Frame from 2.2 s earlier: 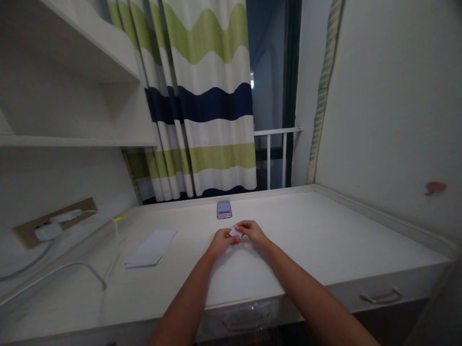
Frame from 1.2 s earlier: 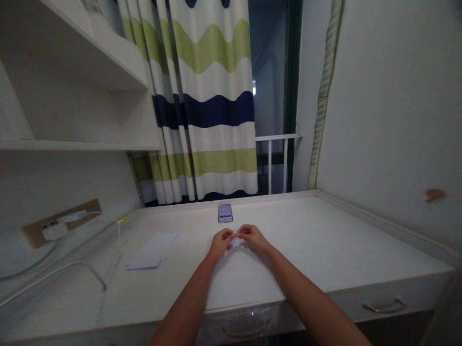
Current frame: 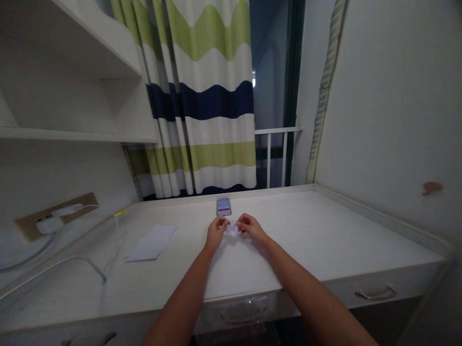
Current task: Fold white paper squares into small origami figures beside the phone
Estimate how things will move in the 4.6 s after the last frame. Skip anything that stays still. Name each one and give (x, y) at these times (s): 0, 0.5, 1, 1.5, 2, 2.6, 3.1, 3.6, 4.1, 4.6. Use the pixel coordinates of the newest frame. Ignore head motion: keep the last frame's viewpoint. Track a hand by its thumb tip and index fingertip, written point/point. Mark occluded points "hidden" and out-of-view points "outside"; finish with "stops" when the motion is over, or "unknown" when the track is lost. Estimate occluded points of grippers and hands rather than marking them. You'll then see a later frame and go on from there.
small white origami boat: (232, 230) (232, 221) (232, 219) (232, 222) (234, 224) (234, 224) (234, 222) (232, 220) (234, 218) (236, 230)
left hand: (229, 221)/(228, 223) (233, 226)/(224, 221) (232, 224)/(222, 221) (232, 224)/(225, 217) (233, 226)/(231, 223) (236, 228)/(234, 228) (232, 223)/(233, 225) (227, 218)/(230, 224) (227, 218)/(230, 221) (236, 229)/(234, 229)
right hand: (235, 224)/(239, 224) (241, 216)/(244, 217) (237, 222)/(238, 215) (236, 224)/(236, 220) (235, 227)/(235, 225) (234, 228)/(235, 226) (236, 224)/(237, 224) (238, 218)/(239, 222) (242, 213)/(240, 213) (239, 218)/(236, 216)

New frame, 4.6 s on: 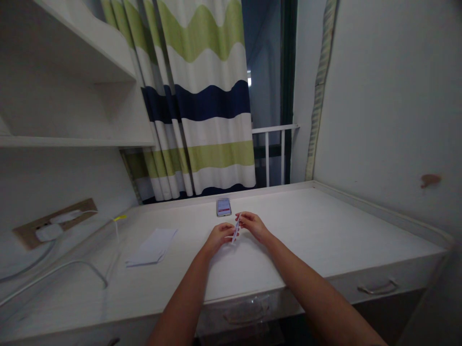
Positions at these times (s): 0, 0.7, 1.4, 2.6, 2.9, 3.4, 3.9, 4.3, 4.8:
right hand: (239, 218)/(236, 216) (234, 226)/(234, 220) (235, 225)/(233, 224) (238, 232)/(234, 227) (239, 231)/(235, 226) (238, 228)/(236, 224) (237, 228)/(236, 224) (236, 224)/(236, 223) (237, 222)/(237, 219)

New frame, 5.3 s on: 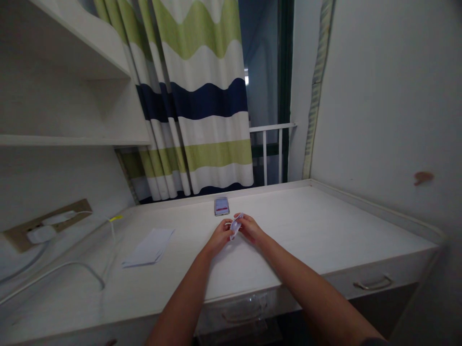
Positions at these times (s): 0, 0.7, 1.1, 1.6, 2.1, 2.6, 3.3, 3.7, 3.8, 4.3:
small white origami boat: (235, 226) (234, 226) (234, 227) (231, 227) (231, 225) (232, 226) (231, 225) (237, 210) (238, 206) (246, 191)
left hand: (236, 233)/(234, 224) (235, 231)/(231, 223) (235, 232)/(231, 223) (231, 232)/(229, 221) (232, 232)/(231, 220) (231, 224)/(231, 221) (229, 220)/(227, 222) (230, 209)/(228, 211) (232, 205)/(231, 207) (239, 192)/(239, 192)
right hand: (236, 221)/(235, 218) (235, 221)/(235, 219) (234, 221)/(234, 219) (232, 222)/(232, 220) (232, 219)/(230, 222) (231, 228)/(229, 222) (236, 215)/(236, 218) (245, 204)/(243, 208) (247, 202)/(246, 205) (252, 189)/(253, 190)

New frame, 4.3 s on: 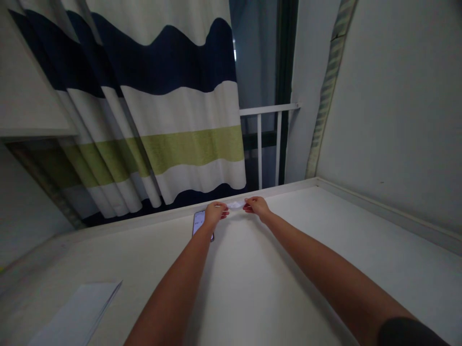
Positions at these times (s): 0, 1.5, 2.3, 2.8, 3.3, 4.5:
white paper sheet: (78, 315) (78, 315) (78, 315) (78, 315) (89, 311) (84, 321)
left hand: (226, 207)/(226, 206) (229, 206)/(229, 205) (181, 230)/(184, 234) (61, 334)/(75, 314) (65, 338)/(74, 319) outside/(45, 336)
right hand: (245, 200)/(246, 203) (245, 199)/(244, 200) (224, 217)/(223, 218) (109, 303)/(112, 297) (74, 335)/(91, 313) (124, 302)/(114, 296)

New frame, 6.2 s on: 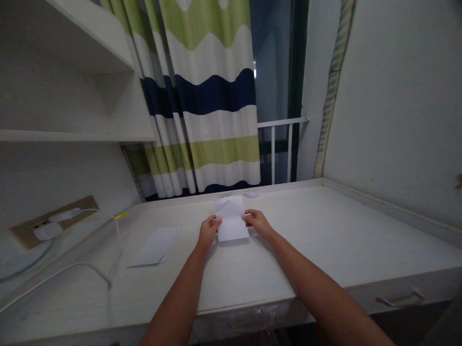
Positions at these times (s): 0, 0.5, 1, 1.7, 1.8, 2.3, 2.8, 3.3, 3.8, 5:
white paper sheet: (232, 219) (231, 224) (231, 223) (225, 218) (230, 222) (236, 228) (235, 228) (232, 225) (232, 224) (229, 221)
left hand: (224, 220)/(223, 219) (221, 221)/(222, 218) (221, 220)/(220, 214) (224, 220)/(224, 218) (229, 222)/(228, 220) (235, 227)/(235, 227) (234, 227)/(234, 227) (232, 224)/(231, 225) (230, 224)/(229, 224) (227, 221)/(226, 222)
right hand: (241, 218)/(243, 216) (242, 219)/(241, 216) (244, 219)/(239, 217) (238, 219)/(236, 215) (238, 218)/(237, 214) (237, 224)/(236, 223) (236, 223)/(237, 224) (237, 221)/(239, 223) (237, 222)/(241, 224) (236, 225)/(240, 228)

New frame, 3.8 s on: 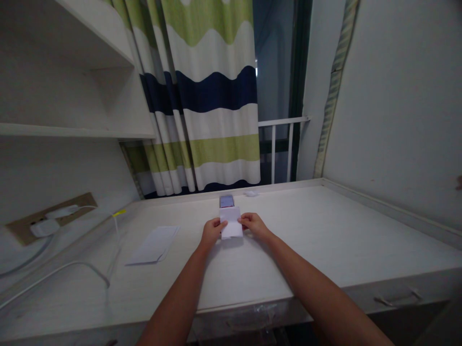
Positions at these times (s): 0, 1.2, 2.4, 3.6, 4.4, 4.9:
right hand: (236, 220)/(240, 222) (235, 224)/(239, 226) (233, 228)/(237, 226) (239, 217)/(240, 218) (240, 215)/(242, 216) (241, 213)/(242, 213)

